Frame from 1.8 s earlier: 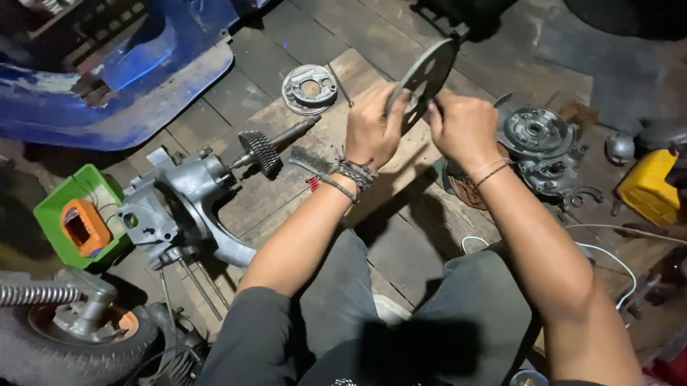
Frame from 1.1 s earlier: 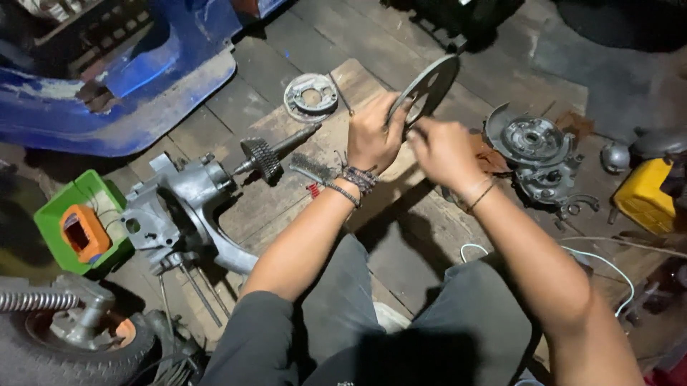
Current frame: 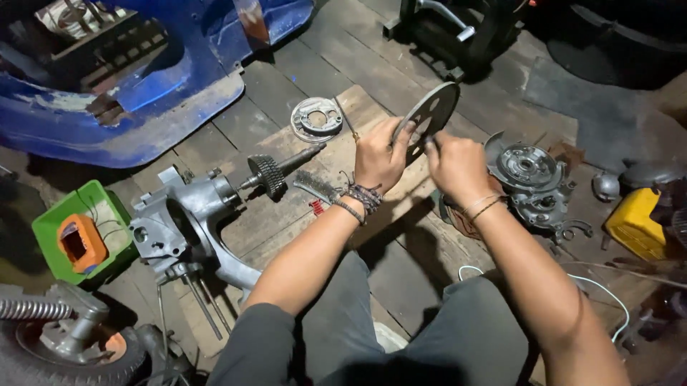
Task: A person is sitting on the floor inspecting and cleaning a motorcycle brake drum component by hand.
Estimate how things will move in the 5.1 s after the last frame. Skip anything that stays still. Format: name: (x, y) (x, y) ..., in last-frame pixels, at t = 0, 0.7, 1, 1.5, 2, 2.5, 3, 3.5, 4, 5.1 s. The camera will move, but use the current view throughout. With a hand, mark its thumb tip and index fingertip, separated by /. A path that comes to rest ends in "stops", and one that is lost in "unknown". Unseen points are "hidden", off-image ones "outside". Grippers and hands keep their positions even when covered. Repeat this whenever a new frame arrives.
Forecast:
round grey metal brake backing plate: (428, 120) (423, 126) (427, 126) (430, 125) (426, 124) (427, 122) (425, 125) (416, 128) (431, 126) (432, 121)
small dark red piece of sandpaper: (430, 139) (413, 152) (417, 150) (416, 153) (431, 141) (424, 149) (412, 153) (466, 135) (468, 138) (420, 148)
left hand: (409, 124)/(411, 126) (405, 125)/(405, 129) (410, 128)/(409, 130) (413, 129)/(413, 130) (407, 126)/(409, 128) (405, 122)/(407, 126) (407, 124)/(405, 125) (395, 118)/(397, 122) (392, 121)/(404, 111) (418, 134)/(425, 124)
right hand: (432, 148)/(438, 148) (414, 165)/(418, 158) (417, 162)/(420, 157) (417, 165)/(423, 162) (433, 153)/(439, 152) (430, 158)/(432, 155) (413, 165)/(418, 164) (455, 134)/(452, 137) (469, 122)/(463, 125) (421, 156)/(429, 165)

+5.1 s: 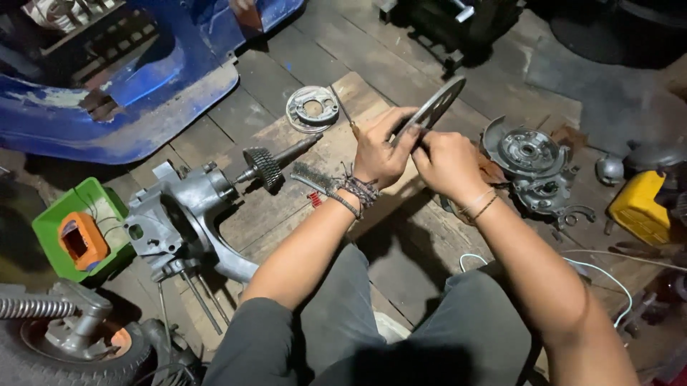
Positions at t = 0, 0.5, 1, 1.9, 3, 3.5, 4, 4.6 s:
round grey metal brake backing plate: (432, 112) (433, 113) (424, 115) (427, 117) (426, 125) (423, 116) (428, 112) (434, 116)
small dark red piece of sandpaper: (420, 140) (429, 131) (438, 121) (441, 123) hidden (439, 126) (419, 136) (444, 131)
left hand: (416, 126)/(424, 115) (414, 120)/(422, 114) (396, 106)/(409, 105) (413, 111)/(416, 121) (395, 100)/(406, 95) (411, 112)/(413, 92) (412, 115)/(417, 95) (404, 123)/(414, 99)
right hand: (421, 149)/(429, 158) (429, 144)/(433, 147) (442, 129)/(448, 132) (438, 128)/(452, 134) (458, 121)/(452, 122) (442, 131)/(450, 133) (424, 146)/(432, 146) (443, 136)/(447, 139)

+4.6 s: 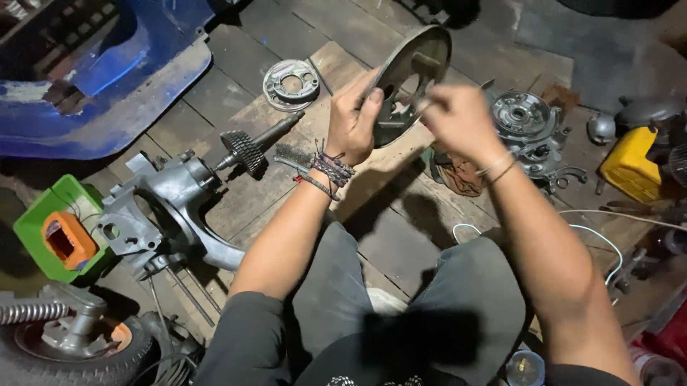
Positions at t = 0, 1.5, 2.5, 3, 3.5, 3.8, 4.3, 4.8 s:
round grey metal brake backing plate: (409, 86) (400, 95) (394, 80) (396, 80) (400, 85) (401, 87) (401, 87) (398, 93)
small dark red piece of sandpaper: (424, 102) (458, 89) (404, 118) (402, 119) (402, 120) (402, 121) (406, 116) (411, 110)
left hand: (378, 96)/(387, 68) (366, 83)/(371, 87) (388, 95)/(393, 81) (388, 97)/(394, 87) (388, 93)/(395, 83) (391, 96)/(396, 88) (394, 97)/(400, 95) (387, 97)/(394, 93)
right hand: (424, 107)/(428, 110) (445, 86)/(447, 89) (400, 121)/(403, 124) (400, 130)/(405, 126) (413, 122)/(420, 123) (400, 129)/(406, 127) (411, 119)/(414, 118) (415, 119)/(416, 116)

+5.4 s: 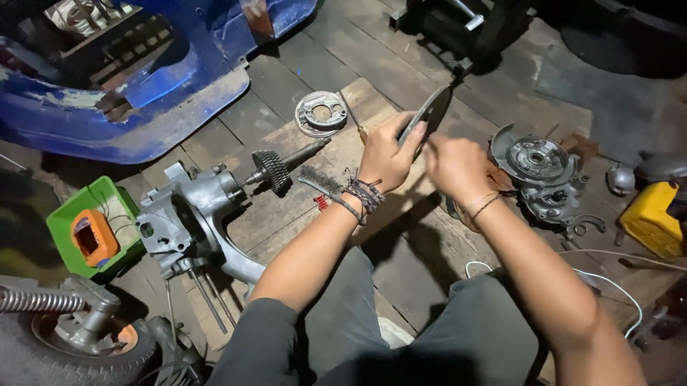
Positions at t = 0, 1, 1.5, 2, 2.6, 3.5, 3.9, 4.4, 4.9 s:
round grey metal brake backing plate: (427, 118) (425, 116) (426, 116) (426, 124) (426, 141) (418, 144) (414, 152) (410, 125) (414, 144)
small dark red piece of sandpaper: hidden (428, 137) (439, 135) (433, 135) (439, 144) (434, 141) (438, 142) (448, 136) (436, 140)
left hand: (421, 125)/(424, 123) (414, 126)/(417, 113) (419, 130)/(425, 121) (417, 129)/(422, 122) (421, 120)/(425, 125) (422, 124)/(420, 127) (416, 124)/(413, 128) (394, 92)/(389, 96) (411, 114)/(416, 125)
right hand: (427, 153)/(431, 146) (431, 142)/(437, 141) (439, 143)/(446, 140) (437, 145)/(445, 147) (443, 152)/(450, 153) (429, 155)/(432, 154) (431, 162)/(435, 162) (450, 137)/(457, 141) (435, 155)/(444, 155)

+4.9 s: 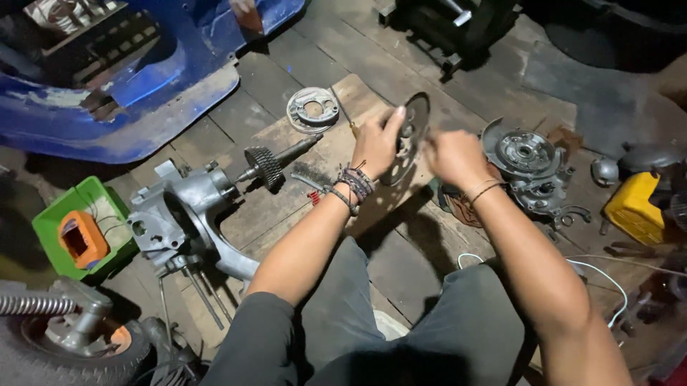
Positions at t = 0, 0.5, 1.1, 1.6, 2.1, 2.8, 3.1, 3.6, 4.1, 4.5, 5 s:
round grey metal brake backing plate: (407, 138) (395, 125) (400, 129) (405, 134) (402, 135) (361, 107) (308, 98) (296, 142) (290, 160) (283, 165) (305, 145)
small dark red piece of sandpaper: (428, 135) (423, 138) (422, 137) (422, 143) (436, 136) (396, 9) (338, 77) (316, 117) (311, 144) (300, 151) (328, 132)
left hand: (404, 109)/(409, 120) (384, 105)/(393, 105) (388, 106)/(398, 109) (388, 105)/(399, 113) (393, 111)/(401, 114) (345, 81)/(355, 88) (294, 81)/(308, 87) (268, 112)/(265, 121) (240, 143)/(262, 140) (238, 146)/(256, 143) (261, 120)/(277, 119)
right hand: (427, 150)/(437, 150) (430, 150)/(437, 152) (418, 144)/(420, 148) (419, 148)/(424, 151) (432, 137)/(439, 143) (399, 12)/(394, 19) (341, 73)/(342, 82) (315, 118)/(318, 127) (311, 151)/(323, 147) (302, 156)/(311, 150) (331, 137)/(334, 132)

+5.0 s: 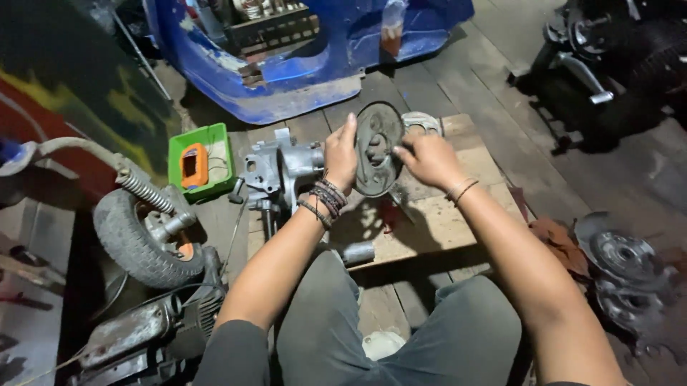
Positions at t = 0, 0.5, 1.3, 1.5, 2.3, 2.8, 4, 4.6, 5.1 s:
round grey metal brake backing plate: (378, 149) (395, 152) (379, 141) (377, 136) (381, 143) (379, 144) (384, 149) stops
small dark red piece of sandpaper: (400, 147) (435, 144) (442, 129) (399, 149) (405, 144) (428, 122) (433, 133) (426, 131) (407, 150)
left hand: (352, 117)/(365, 122) (372, 125)/(383, 128) (352, 120)/(364, 118) (348, 116)/(364, 116) (349, 119)/(364, 125) (347, 118)/(361, 126) (355, 124)/(365, 125) (358, 121)/(371, 124) (354, 127)/(372, 133)
right hand: (401, 152)/(406, 149) (436, 146)/(447, 147) (432, 128)/(443, 133) (397, 153)/(405, 151) (400, 141)/(409, 141) (425, 123)/(432, 125) (423, 134)/(433, 138) (422, 133)/(432, 140) (401, 152)/(412, 153)

